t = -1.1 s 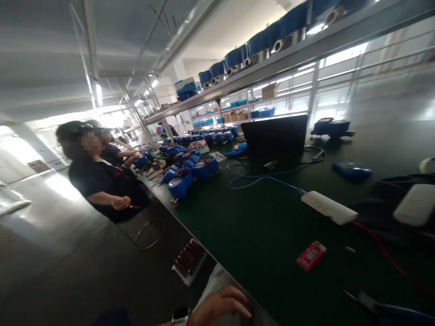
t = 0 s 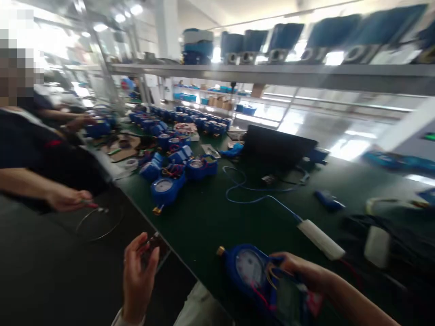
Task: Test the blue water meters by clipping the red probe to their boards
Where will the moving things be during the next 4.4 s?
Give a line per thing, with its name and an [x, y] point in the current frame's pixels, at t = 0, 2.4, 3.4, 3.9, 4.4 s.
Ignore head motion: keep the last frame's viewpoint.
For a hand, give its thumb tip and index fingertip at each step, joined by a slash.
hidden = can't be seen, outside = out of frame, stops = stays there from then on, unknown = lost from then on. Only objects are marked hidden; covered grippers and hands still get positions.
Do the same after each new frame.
blue water meter with LCD board: [264, 281] [245, 245] stops
red-handled cutting pliers: [94, 206] [94, 206] [108, 205] outside outside
blue-handled pliers: [150, 241] [128, 187] [120, 189] [120, 189] hidden
left hand: [158, 249]/[146, 237] [141, 190]/[138, 190] [118, 202]/[123, 207] outside outside

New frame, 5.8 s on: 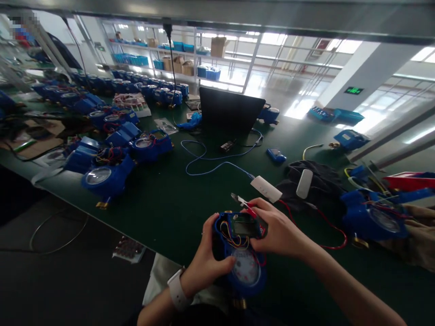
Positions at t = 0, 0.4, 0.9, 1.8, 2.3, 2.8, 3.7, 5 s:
blue water meter with LCD board: [241, 252] [248, 241] [250, 241] [245, 242] [243, 244] [242, 247] [242, 245] [232, 245]
red-handled cutting pliers: [246, 206] [287, 204] [282, 204] [266, 198] [261, 200] [263, 254] [251, 259] [287, 243]
left hand: [237, 259]/[219, 215] [228, 237]/[223, 217] [245, 239]/[243, 219] [224, 243]/[223, 246] [227, 253]/[226, 248] [226, 250]/[223, 250] [230, 256]/[221, 251] [215, 238]/[219, 231]
right hand: [254, 238]/[244, 221] [260, 222]/[263, 202] [253, 226]/[255, 203] [246, 217]/[248, 201] [246, 219]/[245, 202] [267, 265]/[267, 279] [254, 271]/[263, 287] [241, 212]/[224, 196]

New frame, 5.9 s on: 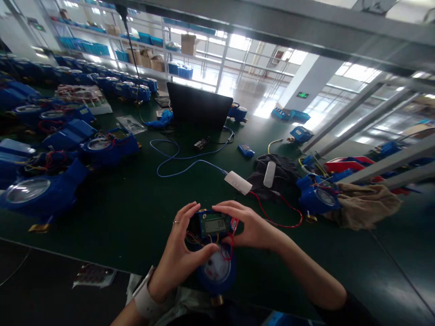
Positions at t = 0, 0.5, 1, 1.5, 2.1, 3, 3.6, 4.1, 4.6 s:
blue water meter with LCD board: [215, 247] [215, 246] [214, 247] [215, 251] [219, 262] stops
left hand: [214, 241]/[201, 208] [209, 236]/[204, 212] [207, 237]/[203, 212] [206, 240]/[206, 216] [209, 248]/[209, 220] [211, 250]/[211, 223] stops
right hand: [222, 244]/[210, 209] [261, 213]/[255, 201] [258, 233]/[250, 222] [263, 234]/[255, 224] [281, 230]/[276, 224] [255, 245]/[242, 237] [236, 250]/[227, 240] [228, 247]/[232, 249] [275, 194]/[278, 196]

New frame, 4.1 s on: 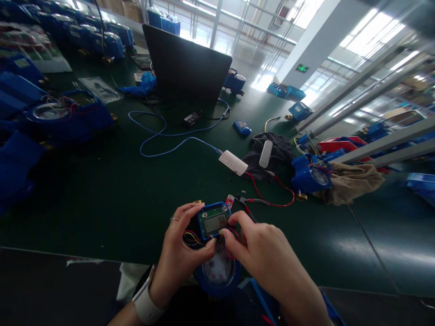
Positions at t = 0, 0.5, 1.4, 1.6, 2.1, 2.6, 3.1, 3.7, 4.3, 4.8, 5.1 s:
red probe cable with grey tip: [272, 174] [274, 176] [263, 201] [249, 213] [243, 216] [241, 217] stops
right hand: [224, 232]/[228, 233] [271, 175]/[273, 177] [262, 202]/[266, 192] [244, 219]/[247, 208] [238, 221]/[240, 217] [238, 224]/[239, 218] [234, 222]/[237, 216] stops

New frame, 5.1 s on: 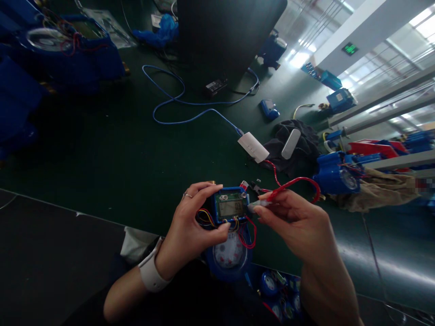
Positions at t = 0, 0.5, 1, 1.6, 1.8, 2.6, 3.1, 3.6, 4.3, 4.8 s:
red probe cable with grey tip: [262, 203] [262, 203] [265, 204] [276, 208] [268, 204] [260, 203] [261, 203] [262, 204] [307, 210] [308, 190]
right hand: [253, 209]/[258, 205] [254, 210]/[259, 205] [257, 208]/[258, 199] [271, 209]/[273, 201] [262, 207]/[262, 200] [254, 208]/[254, 201] [255, 209]/[256, 201] [256, 210]/[257, 200] [301, 212]/[313, 201] [310, 193]/[313, 186]

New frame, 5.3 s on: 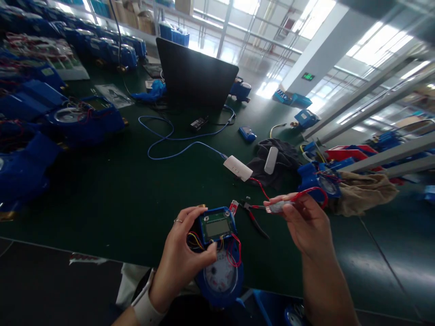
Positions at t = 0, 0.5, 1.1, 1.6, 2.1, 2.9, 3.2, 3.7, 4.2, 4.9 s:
red probe cable with grey tip: [281, 206] [259, 224] [245, 220] [244, 220] [244, 221] [244, 220] [244, 220] [244, 220] [246, 222] [245, 218]
right hand: [282, 204]/[282, 198] [254, 227]/[256, 220] [240, 225]/[241, 217] [239, 224]/[238, 217] [239, 226]/[238, 218] [239, 226]/[238, 217] [239, 227]/[240, 219] [240, 227]/[239, 218] [241, 228]/[241, 221] [240, 220]/[241, 216]

